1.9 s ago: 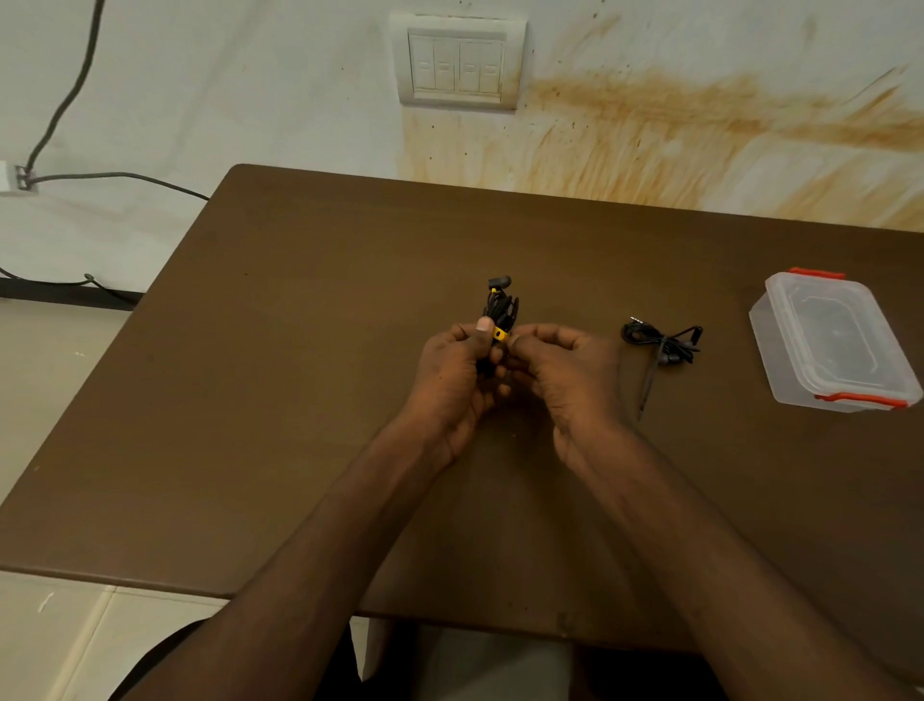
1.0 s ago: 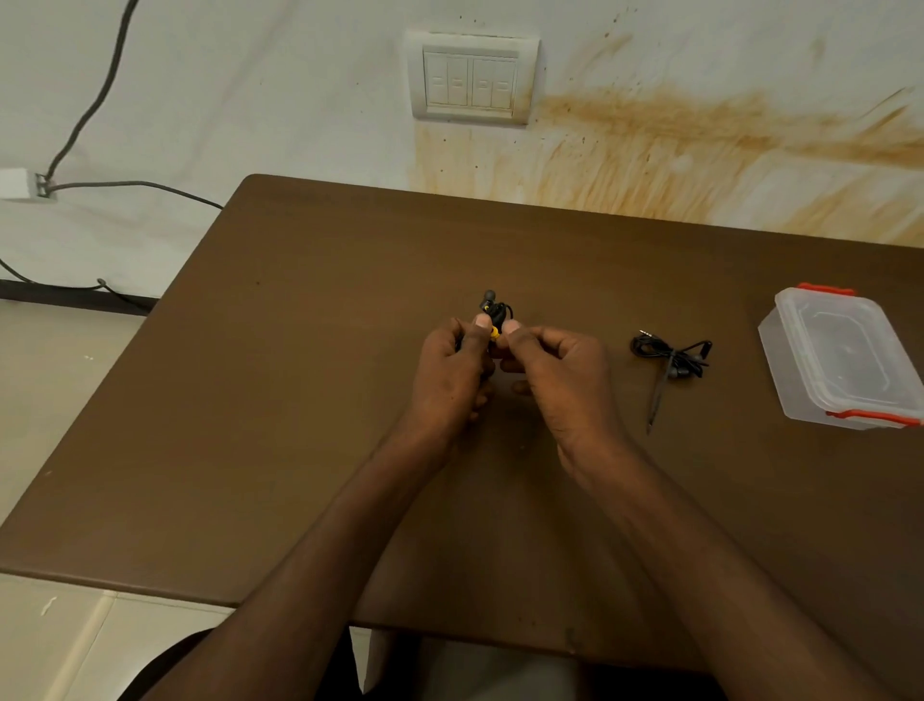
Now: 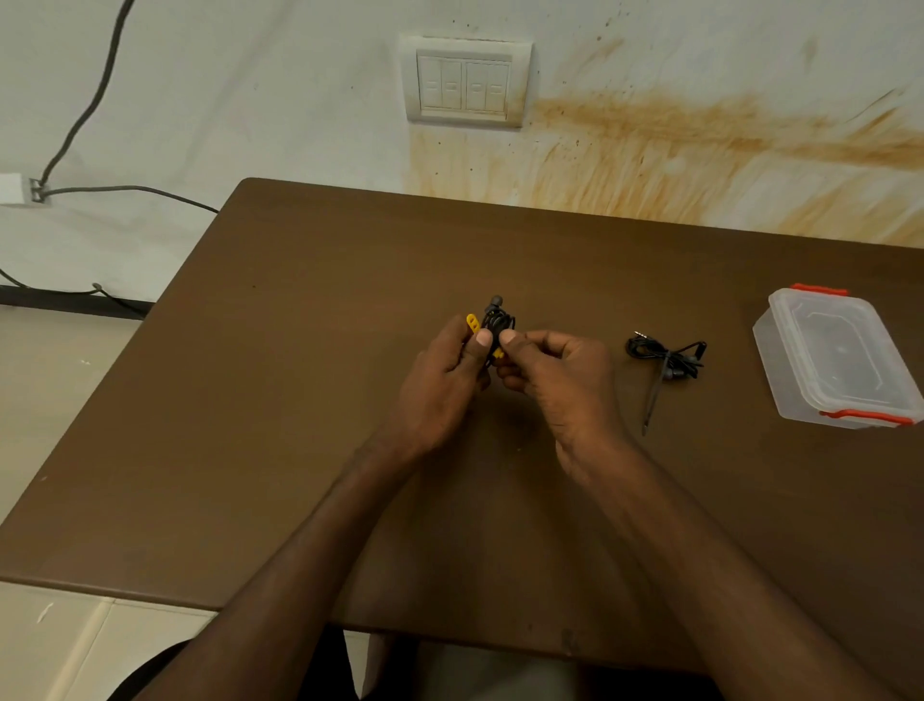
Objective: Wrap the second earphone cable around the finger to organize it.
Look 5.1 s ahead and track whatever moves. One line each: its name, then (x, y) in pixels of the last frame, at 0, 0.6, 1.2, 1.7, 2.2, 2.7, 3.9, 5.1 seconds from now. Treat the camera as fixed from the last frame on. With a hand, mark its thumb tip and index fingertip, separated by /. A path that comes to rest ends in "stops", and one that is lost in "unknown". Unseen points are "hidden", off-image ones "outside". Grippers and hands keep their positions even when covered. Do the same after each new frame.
black earphones with yellow strap: (492, 335) (482, 343) (486, 374) (482, 358) (485, 362) (489, 372) (474, 361) (467, 342)
left hand: (484, 334)/(477, 360) (467, 324)/(483, 356) (480, 353)/(486, 383) (468, 353)/(467, 354) (470, 348)/(469, 360) (475, 355)/(479, 367) (472, 372)/(489, 360) (460, 329)/(460, 346)
right hand: (512, 331)/(501, 346) (503, 328)/(499, 306) (496, 359)/(484, 348) (496, 353)/(489, 336) (494, 348)/(486, 340) (492, 352)/(488, 346) (492, 367)/(475, 345) (482, 349)/(491, 329)

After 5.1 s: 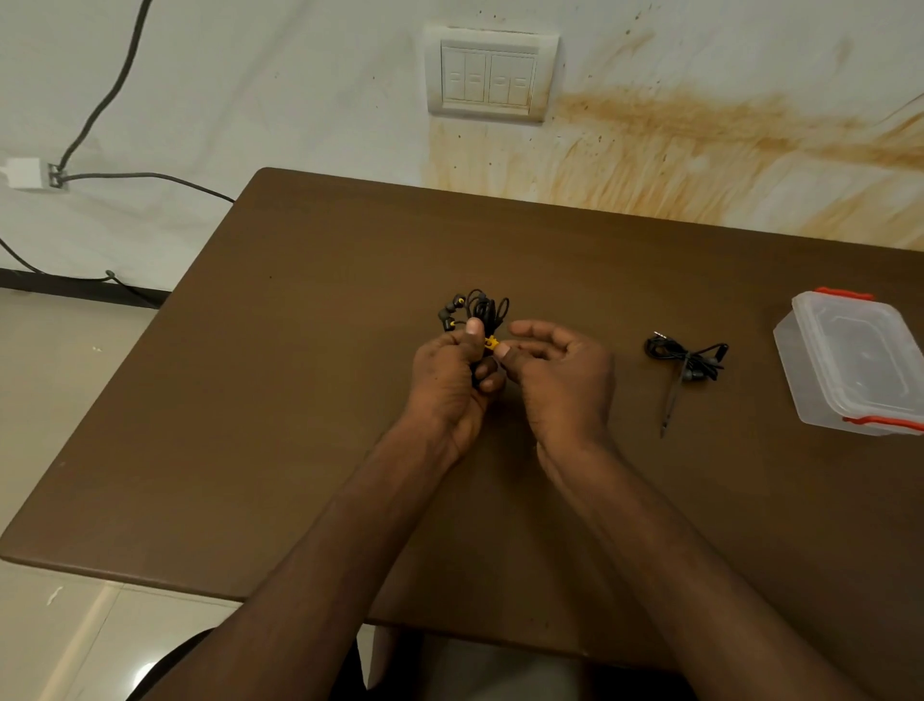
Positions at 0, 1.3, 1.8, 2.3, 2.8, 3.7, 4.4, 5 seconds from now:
black earphones with yellow strap: (487, 338) (498, 342) (498, 342) (497, 338) (502, 335) (512, 341) (513, 344) (512, 334)
left hand: (480, 325)/(480, 342) (493, 330)/(505, 346) (494, 323)/(506, 341) (491, 318)/(501, 344) (495, 317)/(500, 350) (517, 348)/(511, 344) (509, 361)/(510, 344) (510, 341)/(508, 329)
right hand: (502, 346)/(512, 325) (508, 351)/(519, 324) (509, 342)/(516, 310) (510, 336)/(504, 340) (504, 340)/(501, 360) (535, 333)/(533, 322) (538, 339)/(530, 336) (539, 341)/(537, 315)

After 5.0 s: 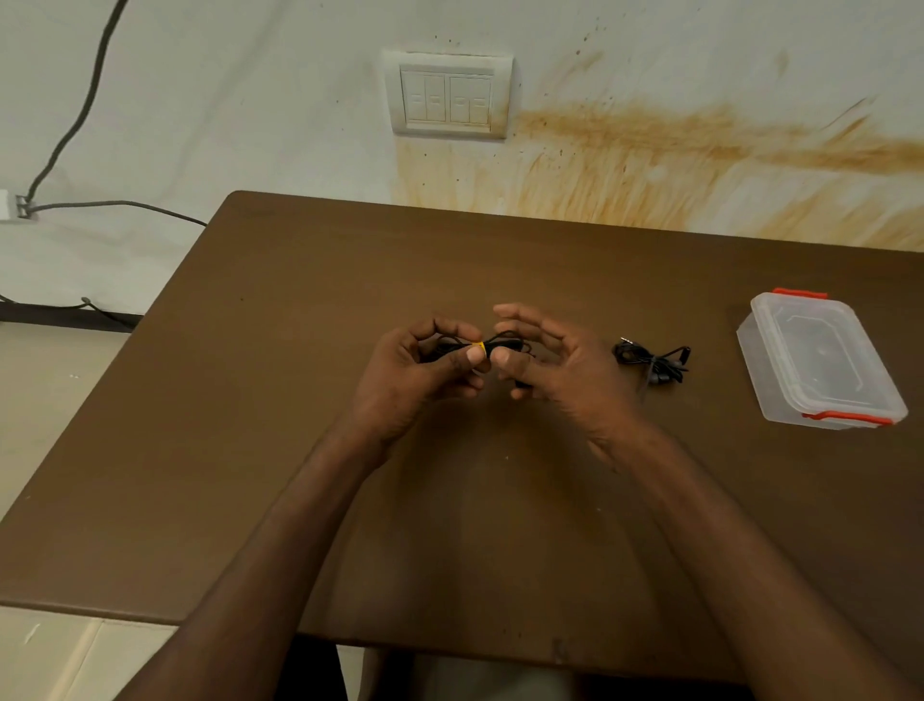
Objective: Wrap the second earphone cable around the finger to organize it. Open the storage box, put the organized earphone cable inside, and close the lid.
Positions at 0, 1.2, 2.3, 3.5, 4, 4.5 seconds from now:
black earphones with yellow strap: (479, 347) (593, 371) (616, 391) stops
clear plastic box with red latches: (814, 370) (814, 370) (796, 305) (440, 371) (434, 365) (433, 364)
clear plastic lid: (827, 356) (827, 356) (794, 291) (453, 353) stops
left hand: (475, 354)/(473, 342) (565, 390)/(561, 367) (684, 346)/(652, 296) (374, 335)/(404, 362) (416, 335)/(397, 295) (476, 395)/(423, 312)
right hand: (503, 353)/(500, 328) (593, 383)/(612, 376) (819, 338)/(873, 313) (510, 348)/(513, 316) (505, 334)/(517, 314) (524, 342)/(512, 339)

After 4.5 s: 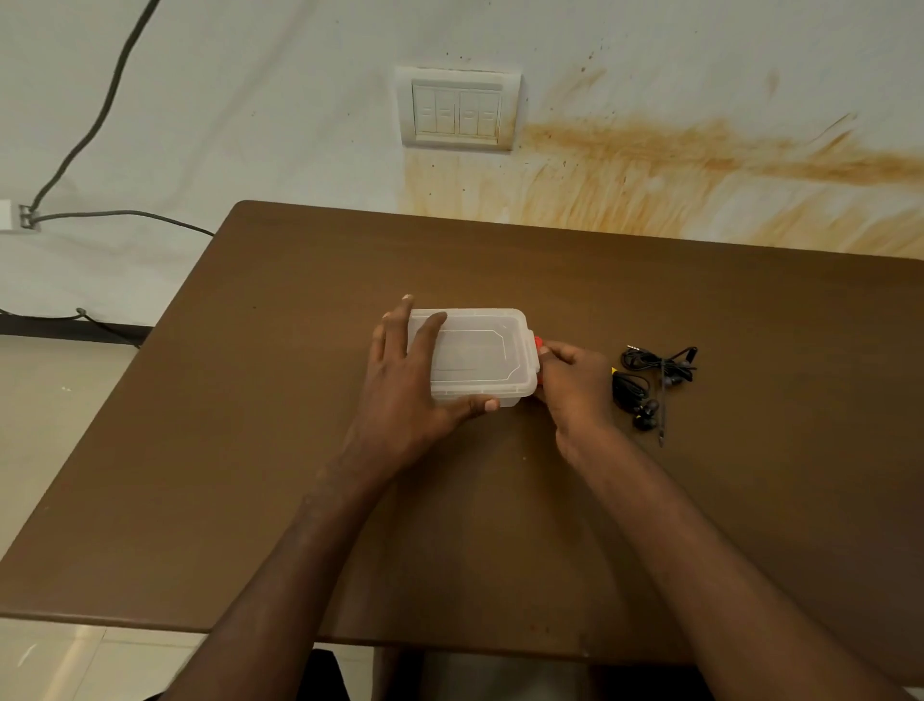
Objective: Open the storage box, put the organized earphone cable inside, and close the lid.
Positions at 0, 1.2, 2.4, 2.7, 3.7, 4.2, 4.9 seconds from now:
black earphones with yellow strap: (627, 390) (609, 335) (521, 368) stops
black earphones with gray tie: (661, 364) hidden (643, 364) (647, 307) (577, 360) (539, 389) (539, 389)
clear plastic box with red latches: (466, 366) (520, 375) stops
clear plastic lid: (468, 351) (339, 348) (343, 345) (343, 345) (343, 340) (337, 336) (501, 327)
left hand: (496, 397)/(440, 317) (346, 321)/(346, 369) (439, 346)/(432, 363) (449, 340)/(444, 360) (380, 344)/(370, 348) (385, 373)/(372, 365) (419, 322)/(418, 321)
right hand: (537, 345)/(526, 343) (596, 336)/(612, 342) (664, 374)/(652, 362) (647, 313)/(653, 306) (470, 323)/(487, 327) (396, 353)/(395, 352) (587, 310)/(579, 299)

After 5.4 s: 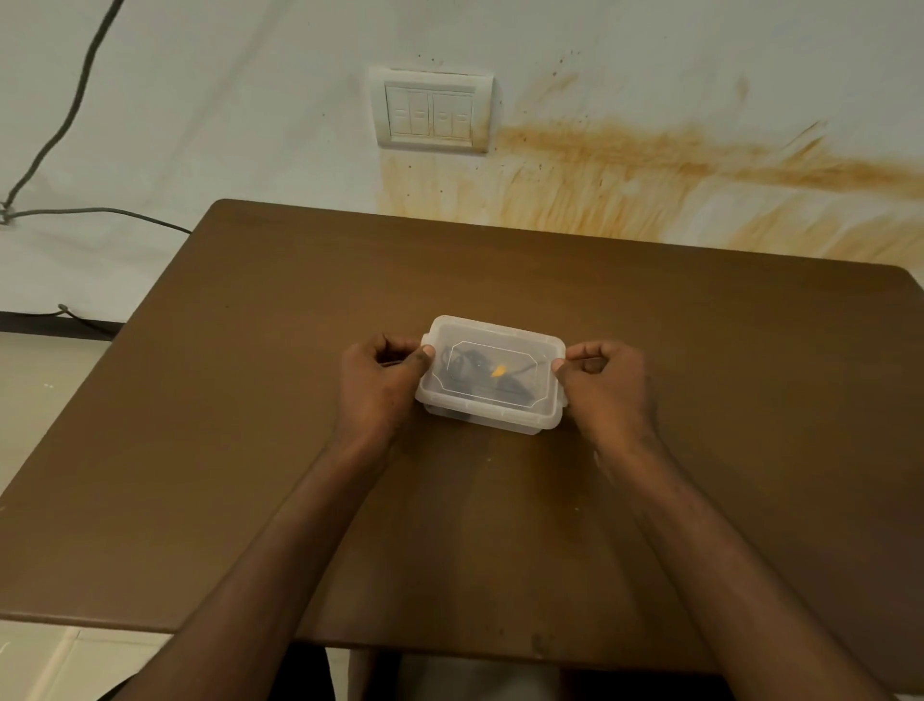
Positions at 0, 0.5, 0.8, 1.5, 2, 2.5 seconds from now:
left hand: (425, 349)/(422, 353) (427, 355)/(406, 340) (424, 354)/(412, 321) (422, 350)/(425, 318) (426, 350)/(430, 316) (429, 348)/(429, 312)
right hand: (560, 360)/(566, 352) (540, 376)/(518, 328) (532, 372)/(497, 345) (548, 350)/(556, 357) (555, 349)/(571, 339) (545, 343)/(561, 332)

